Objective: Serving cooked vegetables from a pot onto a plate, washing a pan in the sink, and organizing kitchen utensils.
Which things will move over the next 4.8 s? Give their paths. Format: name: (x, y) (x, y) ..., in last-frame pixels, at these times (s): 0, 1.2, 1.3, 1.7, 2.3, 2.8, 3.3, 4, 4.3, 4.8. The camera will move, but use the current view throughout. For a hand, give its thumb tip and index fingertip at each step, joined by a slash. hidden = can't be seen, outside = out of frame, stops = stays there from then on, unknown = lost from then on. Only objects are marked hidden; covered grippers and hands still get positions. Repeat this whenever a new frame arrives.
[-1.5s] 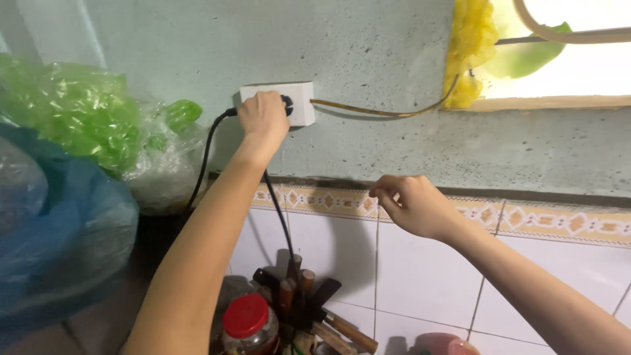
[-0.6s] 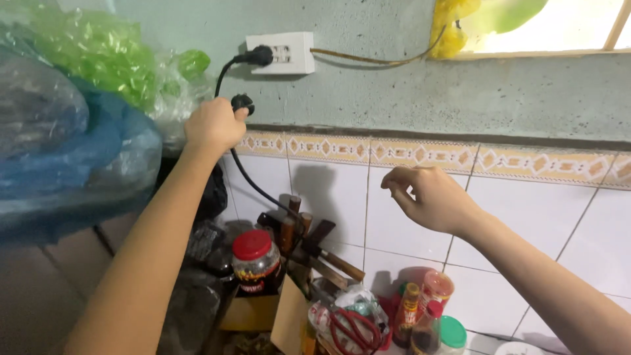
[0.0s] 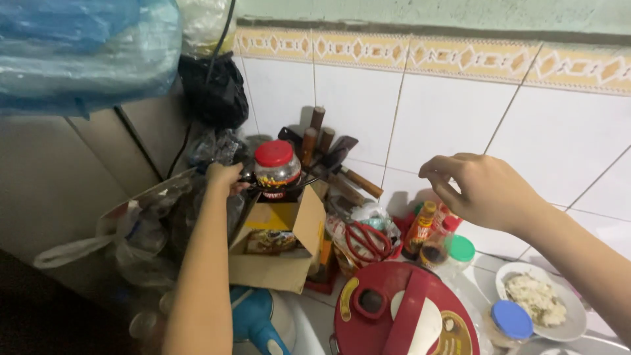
black power cord with plug: (283, 190) (258, 204) (258, 204) (258, 204) (258, 204) (258, 204) (258, 204) (258, 204) (296, 188) (296, 185)
white plastic rice paddle: (425, 330) (377, 338) (393, 354) outside outside outside outside hidden hidden hidden
red rice cooker: (404, 316) (404, 316) (404, 316) (404, 316) (404, 316) (404, 316) (348, 294) (368, 297) (378, 300) (377, 294)
left hand: (242, 163)/(240, 174) (358, 303)/(362, 302) (383, 330)/(389, 332) outside outside outside/(367, 350) (264, 270)/(270, 270) (325, 270)/(326, 266) (354, 273)/(349, 272) (359, 264)/(358, 268)
right hand: (429, 184)/(427, 178) outside outside outside outside outside (345, 264)/(378, 229) (383, 290)/(403, 252) (395, 295)/(416, 263) (393, 289)/(413, 261)

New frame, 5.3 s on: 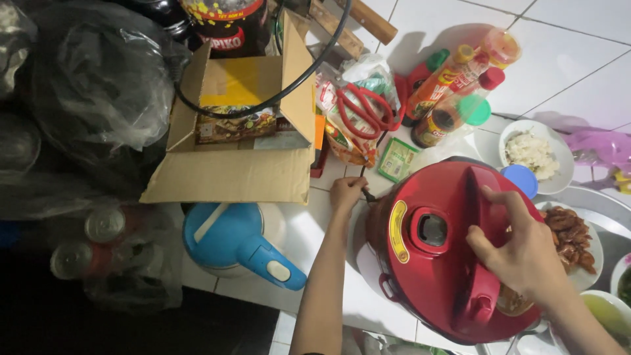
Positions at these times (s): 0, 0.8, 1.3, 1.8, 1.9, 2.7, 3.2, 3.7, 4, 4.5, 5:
black power cord with plug: (288, 91) (286, 92) (290, 91) (290, 96) (288, 98) (291, 98) (284, 104) (274, 107) (212, 124) stops
red rice cooker: (458, 251) (457, 255) (459, 256) (457, 259) (457, 259) (460, 257) (460, 260) (464, 270) (472, 277) (473, 305) (491, 342)
left hand: (366, 178)/(366, 182) (360, 178)/(360, 177) (367, 185)/(365, 187) (364, 188)/(365, 191) (363, 188)/(366, 190) (362, 182)/(364, 182) (359, 185)/(362, 185) (359, 174)/(355, 175) (349, 183)/(345, 178) (385, 215)/(379, 189) (453, 283)/(442, 239)
right hand: (473, 233)/(490, 192) (472, 233)/(486, 198) (474, 234)/(490, 202) (473, 239)/(487, 206) (474, 240)/(487, 206) (477, 240)/(491, 206) (474, 244)/(485, 206) (480, 261)/(493, 224) (479, 261)/(497, 217) (450, 262)/(468, 215) (538, 176)/(546, 148)

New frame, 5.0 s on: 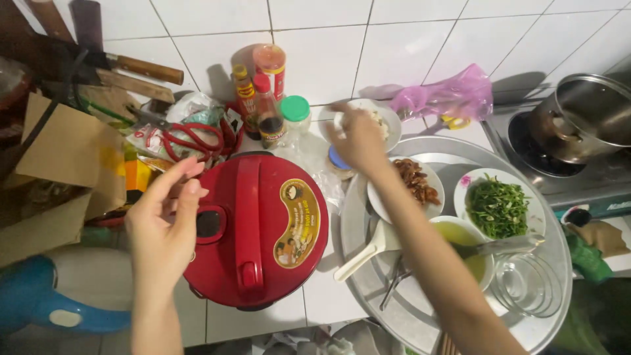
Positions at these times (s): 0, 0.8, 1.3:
small jar with blue lid: (341, 161) (334, 128) (330, 132)
left hand: (195, 183)/(190, 160) (208, 192)/(207, 169) (311, 257)/(315, 224)
right hand: (325, 127)/(330, 108) (323, 137)/(353, 118) (364, 161)/(370, 143)

